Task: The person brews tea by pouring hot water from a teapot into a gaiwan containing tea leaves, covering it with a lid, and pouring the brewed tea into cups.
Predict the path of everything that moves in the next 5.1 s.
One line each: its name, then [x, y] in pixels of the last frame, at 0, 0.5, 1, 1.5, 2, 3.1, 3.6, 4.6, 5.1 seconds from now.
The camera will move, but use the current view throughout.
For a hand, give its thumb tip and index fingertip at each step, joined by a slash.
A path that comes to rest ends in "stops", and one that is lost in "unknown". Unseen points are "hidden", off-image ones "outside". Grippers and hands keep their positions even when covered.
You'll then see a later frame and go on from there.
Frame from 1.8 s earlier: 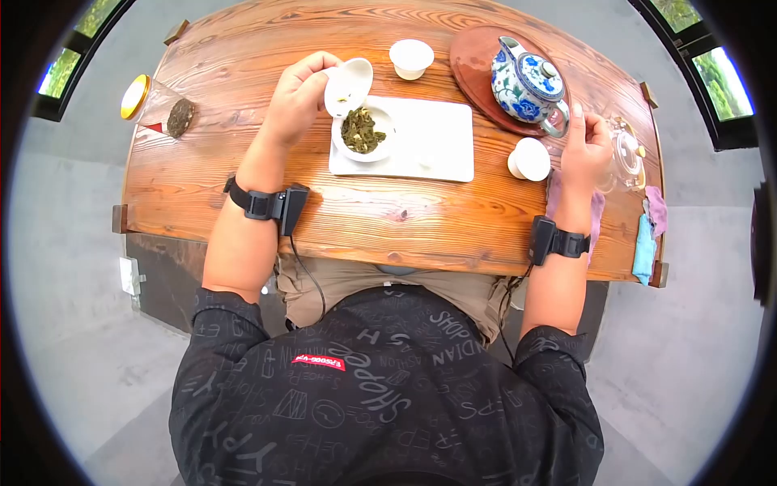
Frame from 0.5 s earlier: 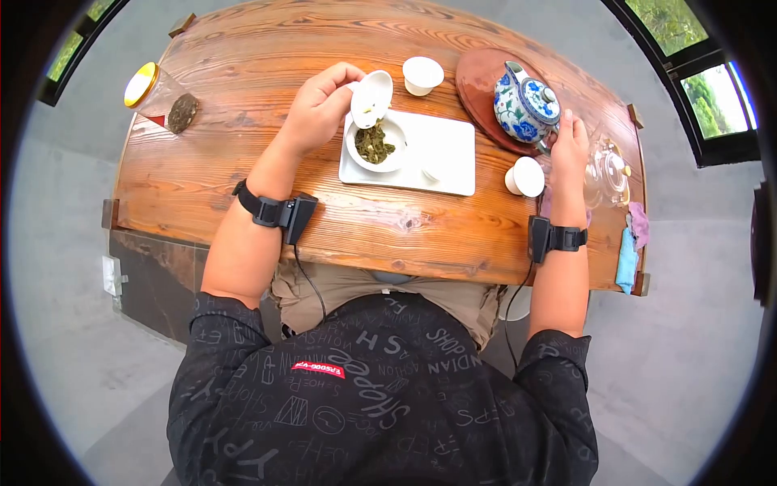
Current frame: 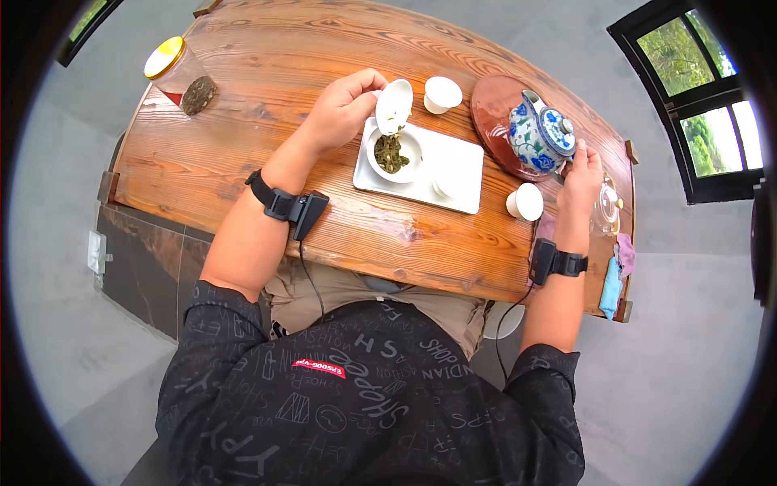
blue and white floral teapot: [540, 136] [508, 141] [480, 145] [479, 143] [481, 151] [490, 159] [494, 159] [549, 131] [543, 135]
white gaiwan lid: [393, 107] [397, 114] [400, 117] [400, 118] [398, 124] [390, 121] [391, 121] [402, 134] [405, 145]
left hand: [378, 96]/[391, 99] [386, 100]/[391, 102] [388, 102]/[394, 105] [389, 105]/[392, 106] [387, 110]/[391, 109] [387, 104]/[385, 106] [388, 105]/[387, 106] [401, 125]/[400, 116] [407, 141]/[410, 126]
right hand: [582, 140]/[576, 143] [558, 133]/[561, 129] [513, 122]/[527, 123] [506, 120]/[523, 118] [503, 130]/[523, 125] [511, 139]/[531, 130] [516, 138]/[534, 130] [590, 135]/[582, 140] [581, 140]/[575, 149]

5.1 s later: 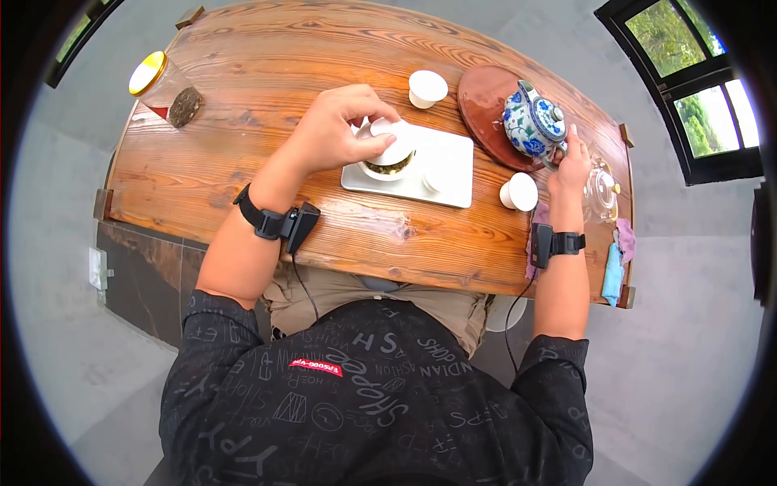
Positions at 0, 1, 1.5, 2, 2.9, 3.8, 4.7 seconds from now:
left hand: [390, 138]/[393, 122] [399, 145]/[401, 129] [399, 151]/[401, 134] [394, 148]/[396, 131] [395, 151]/[397, 134] [360, 83]/[360, 91] [363, 90]/[361, 96]
right hand: [573, 126]/[567, 135] [581, 143]/[579, 145] [586, 168]/[587, 162] [576, 186]/[576, 181] [551, 190]/[553, 187] [398, 166]/[410, 139] [386, 154]/[387, 139]

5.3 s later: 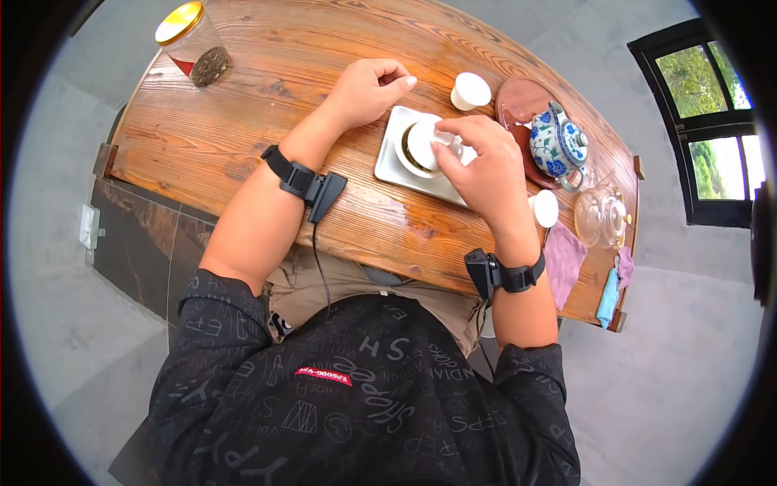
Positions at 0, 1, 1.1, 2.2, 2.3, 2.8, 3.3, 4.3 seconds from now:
white gaiwan lid: [431, 145] [427, 145] [427, 145] [427, 147] [427, 147] [428, 146] [443, 133] [545, 190]
white gaiwan bowl with tea leaves: [421, 149] [421, 149] [421, 149] [422, 151] [423, 151] [424, 149] [439, 136] [535, 190]
right hand: [438, 146]/[442, 130] [432, 151]/[438, 148] [432, 151]/[438, 148] [417, 184]/[439, 142] [417, 183]/[438, 141] [419, 176]/[439, 145] [427, 162]/[457, 132] [525, 210]/[555, 188]

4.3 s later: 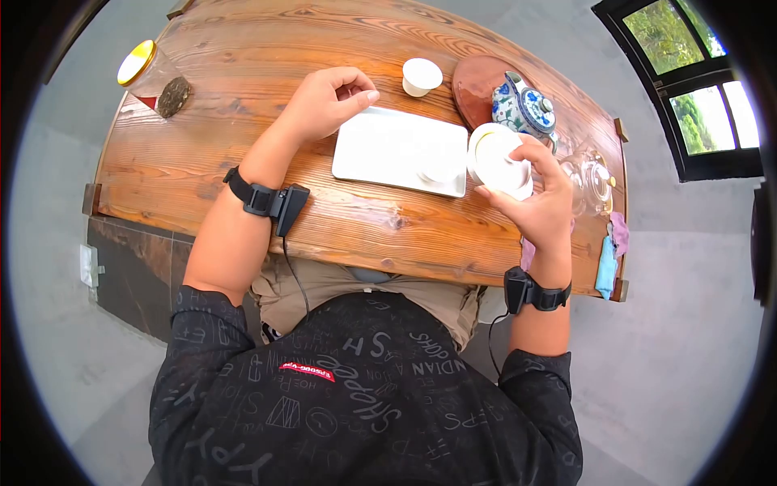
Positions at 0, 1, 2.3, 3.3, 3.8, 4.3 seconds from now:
white gaiwan lid: [503, 162] [473, 163] [478, 150] [546, 185] [544, 182] [552, 176]
white gaiwan bowl with tea leaves: [498, 164] [465, 164] [466, 156] [540, 186] [538, 183] [547, 177]
left hand: [375, 94]/[368, 94] [360, 82]/[355, 87] stops
right hand: [486, 186]/[515, 157] [471, 192]/[479, 152] [466, 180]/[490, 141] [544, 208]/[550, 179] [548, 200]/[542, 173] [556, 192]/[550, 170]

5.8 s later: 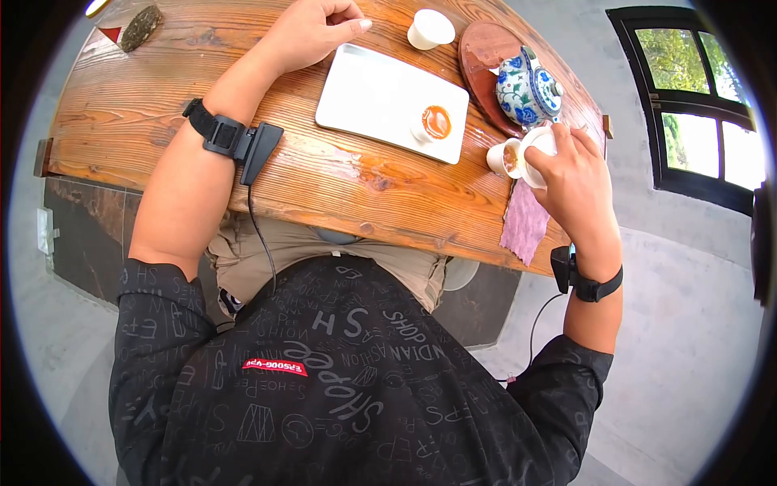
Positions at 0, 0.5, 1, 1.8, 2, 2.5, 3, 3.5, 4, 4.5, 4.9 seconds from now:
white gaiwan lid: [541, 157] [552, 159] [560, 157] [558, 153] [555, 157] [513, 133] [382, 87] [377, 82] [384, 84] [384, 78] [384, 49]
white gaiwan bowl with tea leaves: [537, 158] [548, 160] [555, 159] [553, 154] [550, 158] [504, 137] [377, 92] [375, 87] [380, 93] stops
left hand: [366, 23]/[358, 29] [365, 23]/[357, 30] [366, 23]/[358, 29] [366, 23]/[358, 29] [366, 24]/[358, 30] [366, 24]/[356, 27] [364, 20]/[356, 23] [372, 39]/[371, 33] [386, 100]/[399, 60] [391, 81]/[394, 62] [376, 31]/[376, 40]
right hand: [545, 171]/[533, 151] [555, 175]/[548, 156] [560, 173]/[555, 155] [558, 160]/[553, 151] [557, 176]/[551, 153] [494, 168]/[531, 137] [364, 116]/[398, 82] [361, 116]/[396, 78] [517, 91]/[533, 92] [566, 103]/[549, 106] [568, 98]/[556, 100]

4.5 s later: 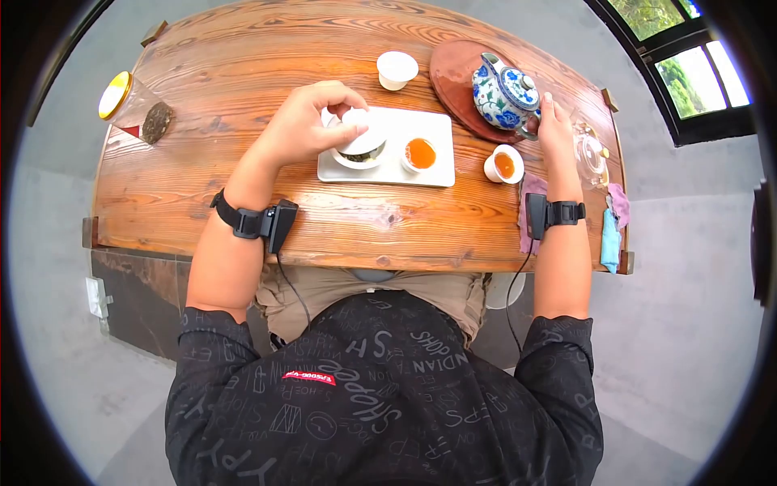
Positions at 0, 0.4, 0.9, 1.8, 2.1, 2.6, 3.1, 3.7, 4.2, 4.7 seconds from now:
blue and white floral teapot: [505, 96] [508, 96] [490, 90] [443, 99] [445, 99] [443, 101] [459, 98] [512, 85] [504, 96] [502, 96]
white gaiwan lid: [358, 130] [353, 105] [354, 104] [355, 105] [355, 105] [351, 104] [354, 107] [358, 127] [356, 139] [359, 136]
left hand: [364, 131]/[363, 113] [341, 92]/[345, 99] [342, 89]/[349, 94] [342, 92]/[348, 93] [341, 92]/[348, 92] [341, 93]/[342, 91] [344, 95]/[343, 93] [361, 121]/[357, 108] [365, 143]/[365, 120] [361, 136]/[364, 116]
right hand: [545, 92]/[532, 102] [545, 86]/[536, 93] [532, 54]/[526, 63] [460, 42]/[467, 51] [462, 43]/[470, 51] [462, 45]/[471, 51] [485, 46]/[488, 54] [548, 75]/[543, 83] [542, 86]/[536, 92] [541, 91]/[533, 97]

